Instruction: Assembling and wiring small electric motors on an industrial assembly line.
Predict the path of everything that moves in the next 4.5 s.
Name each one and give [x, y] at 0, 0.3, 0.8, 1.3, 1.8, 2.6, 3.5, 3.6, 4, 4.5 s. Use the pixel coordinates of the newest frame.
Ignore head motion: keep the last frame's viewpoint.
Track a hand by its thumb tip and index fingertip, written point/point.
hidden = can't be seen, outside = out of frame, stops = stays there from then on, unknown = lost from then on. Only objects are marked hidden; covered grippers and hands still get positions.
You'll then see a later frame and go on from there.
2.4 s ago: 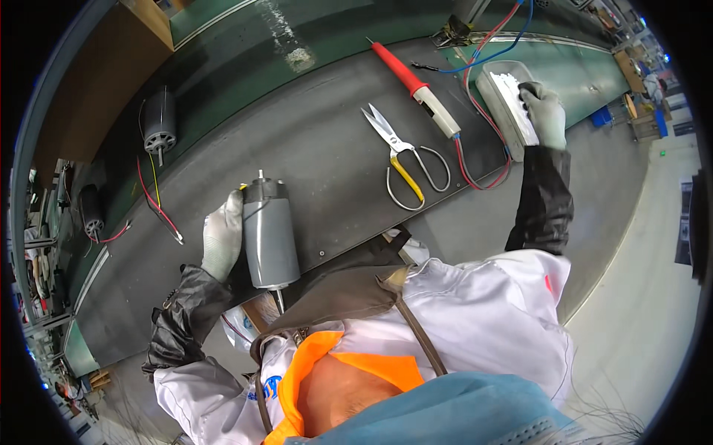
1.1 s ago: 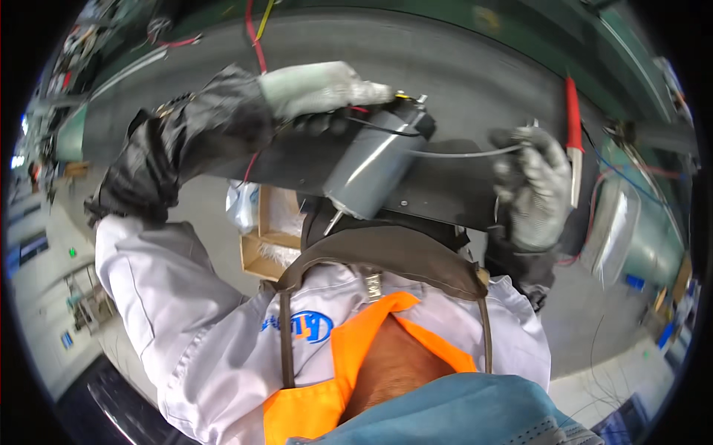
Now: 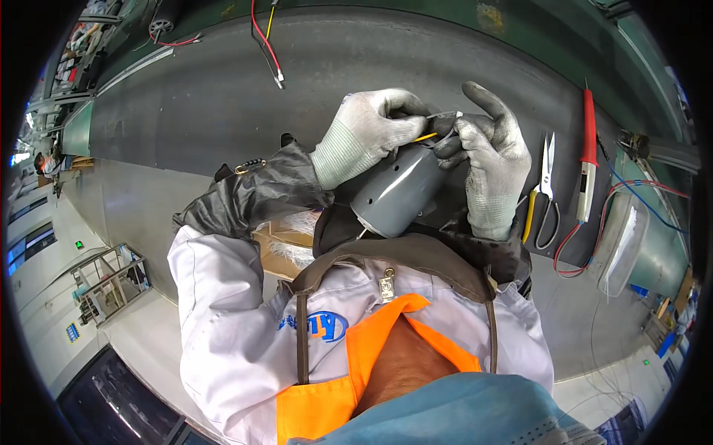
grey cylindrical motor with wires: [403, 184] [407, 194] [430, 199] [427, 203] [413, 204] [413, 193] [421, 188] [430, 165] outside outside
white cable tie: [443, 115] [461, 129] [476, 139] [493, 127] [473, 133] [471, 103] hidden hidden hidden hidden
yellow-handled scissors: [545, 191] [545, 191] [545, 191] [545, 191] [545, 191] [544, 224] [545, 197] stops
blue test lead with black clip: [610, 167] [610, 167] [610, 167] [610, 167] [610, 167] [610, 167] [610, 167] [610, 167] [610, 167] [502, 177]
left hand: [422, 124]/[420, 118] [448, 131]/[450, 122] [448, 148]/[458, 125] [457, 160]/[458, 148] [420, 178]/[437, 165] [477, 91]/[487, 98] [413, 212]/[426, 152] [424, 179]/[423, 121] [393, 43]/[400, 45] [447, 132]/[462, 142]
right hand: [466, 120]/[467, 90] [469, 130]/[458, 101] [499, 137]/[491, 130] [513, 105]/[494, 99] [473, 91]/[454, 93] [526, 238]/[535, 200] [448, 204]/[441, 203] [450, 167]/[448, 163] [580, 180]/[584, 161] [485, 180]/[473, 170]

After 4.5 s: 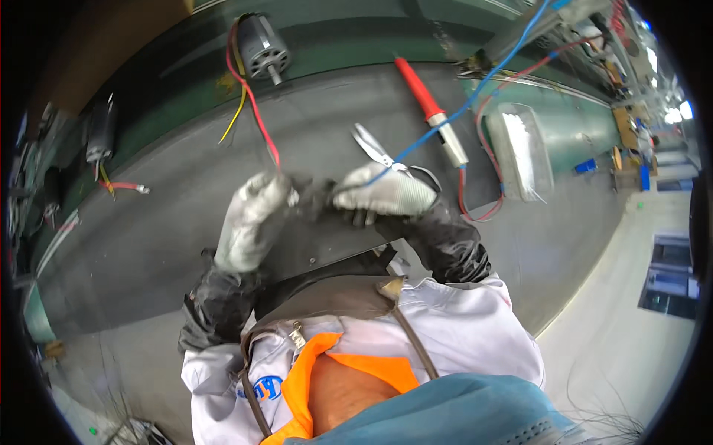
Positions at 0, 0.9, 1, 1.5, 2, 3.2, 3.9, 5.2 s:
grey cylindrical motor with wires: [262, 47] [246, 61] [247, 61] [245, 61] [237, 52] [196, 66] stops
red and white test probe: [433, 113] [433, 113] [433, 113] [436, 111] [342, 97] [456, 114] stops
blue test lead with black clip: [368, 182] [385, 194] [385, 192] [348, 168] [350, 173] [347, 137] hidden [440, 109]
left hand: [275, 184]/[301, 181] [297, 141]/[320, 138] [302, 143]/[322, 139] [268, 157]/[289, 149] [262, 164]/[285, 149] [139, 186]/[122, 179] [272, 128]/[273, 98] [288, 127]/[287, 99]
right hand: [351, 195]/[340, 194] [325, 177]/[334, 113] [327, 175]/[340, 111] [443, 138]/[451, 105] [367, 103]/[358, 88] [345, 147]/[351, 142] [277, 115]/[277, 113] [313, 87]/[305, 85]

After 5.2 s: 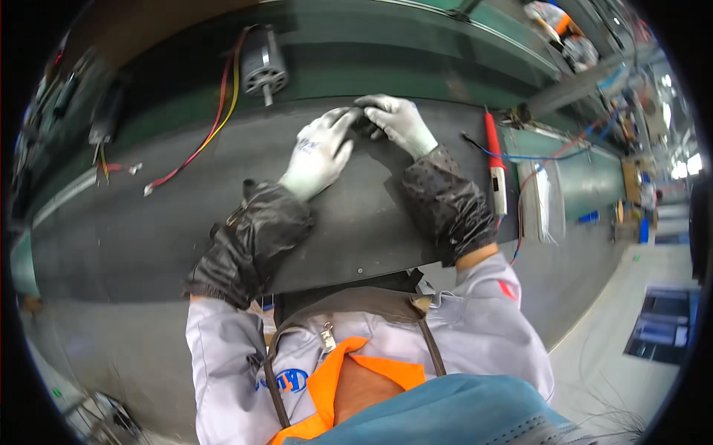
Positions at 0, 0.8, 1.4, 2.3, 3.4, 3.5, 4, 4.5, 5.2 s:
left hand: [350, 142]/[354, 115] [353, 143]/[355, 129] [265, 235]/[253, 222] [258, 234]/[252, 232] [269, 276]/[255, 271] [268, 275]/[254, 269] [268, 277]/[253, 271] [281, 275]/[253, 280] [279, 275]/[251, 278]
right hand: [374, 109]/[366, 104] [434, 87]/[433, 78] [417, 63]/[413, 56] [301, 113]/[280, 107] [267, 249]/[239, 249] stops

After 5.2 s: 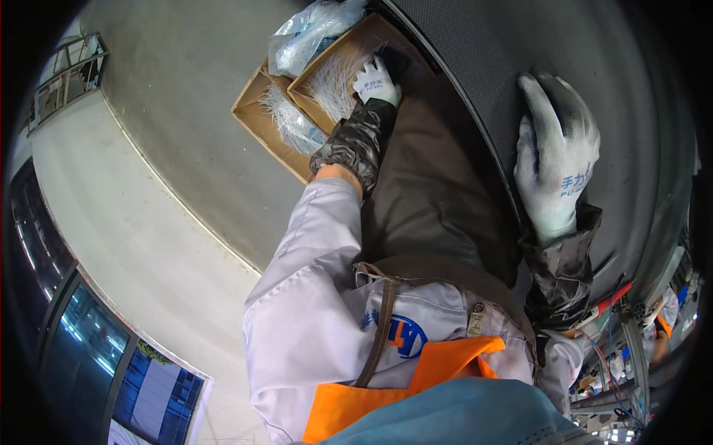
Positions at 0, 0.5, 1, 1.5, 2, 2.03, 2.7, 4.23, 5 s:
smartphone: [388, 69] [389, 73] [389, 76] [382, 87] [380, 102] stops
left hand: [397, 87]/[372, 57] [396, 91]/[368, 59] [394, 91]/[367, 61] [372, 108]/[349, 88] [362, 118]/[349, 102] [363, 118]/[350, 102] [347, 102]/[349, 94] outside outside
right hand: [531, 117]/[524, 77] [531, 118]/[526, 77] [530, 116]/[525, 77] [528, 114]/[523, 76] [530, 100]/[524, 64] [533, 99]/[526, 64] [523, 89]/[519, 57] [529, 111]/[527, 70] [518, 97]/[512, 60]

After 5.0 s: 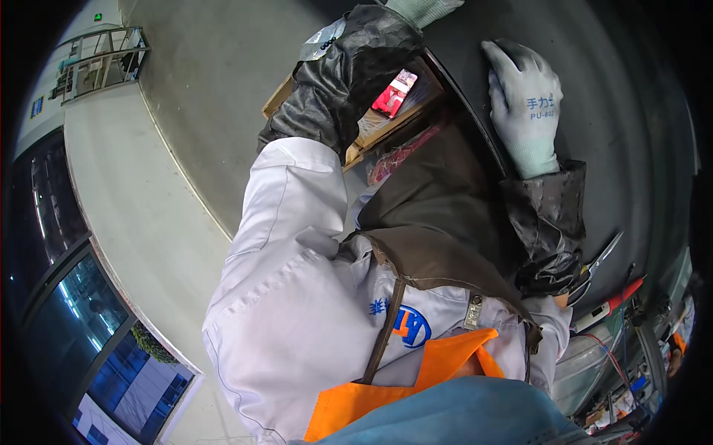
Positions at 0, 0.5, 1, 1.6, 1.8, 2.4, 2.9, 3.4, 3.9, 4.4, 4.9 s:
grey cylindrical motor with wires: hidden [673, 305] [673, 305] [672, 308] [674, 304] [679, 210] [621, 202] [621, 197] [570, 143] [571, 152] [629, 189]
left hand: outside outside outside [590, 177]/[618, 170] [590, 182]/[617, 176] [628, 135]/[645, 121] [615, 143]/[628, 103] [598, 77]/[579, 72] [580, 65]/[543, 71] [589, 83]/[551, 72] [619, 114]/[572, 102]
right hand: [500, 71]/[489, 40] [515, 61]/[508, 35] [685, 220]/[684, 217] unknown

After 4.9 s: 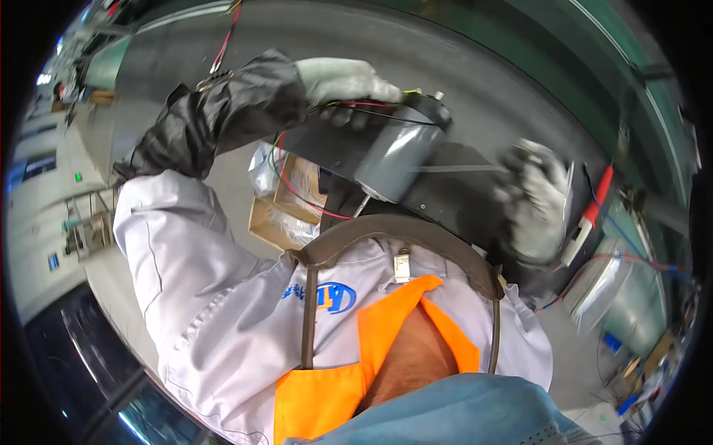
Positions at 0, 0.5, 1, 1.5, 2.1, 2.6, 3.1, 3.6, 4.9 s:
grey cylindrical motor with wires: [403, 149] [386, 154] [398, 161] [408, 169] [425, 175] [422, 175] [407, 179] [409, 169] [414, 170]
white cable tie: [459, 168] [392, 112] [428, 92] [446, 112] [471, 127] [473, 109] [481, 108] [491, 106] [431, 74]
yellow-handled scissors: [568, 191] [568, 191] [568, 191] [568, 191] [568, 191] [568, 191] [568, 191] [554, 205] [483, 172]
left hand: [406, 91]/[374, 120] [382, 88]/[384, 112] [416, 98]/[417, 100] [436, 115]/[436, 108] [439, 135]/[445, 108] [448, 136]/[444, 128] [413, 160]/[435, 148] [451, 133]/[459, 116] [442, 55]/[449, 82]
right hand: [532, 165]/[520, 146] [410, 130]/[402, 111] [445, 103]/[441, 86] [456, 103]/[458, 82] [485, 127]/[479, 129] [496, 90]/[481, 91] [471, 85]/[458, 98] [538, 224]/[562, 211] [474, 211]/[502, 174]

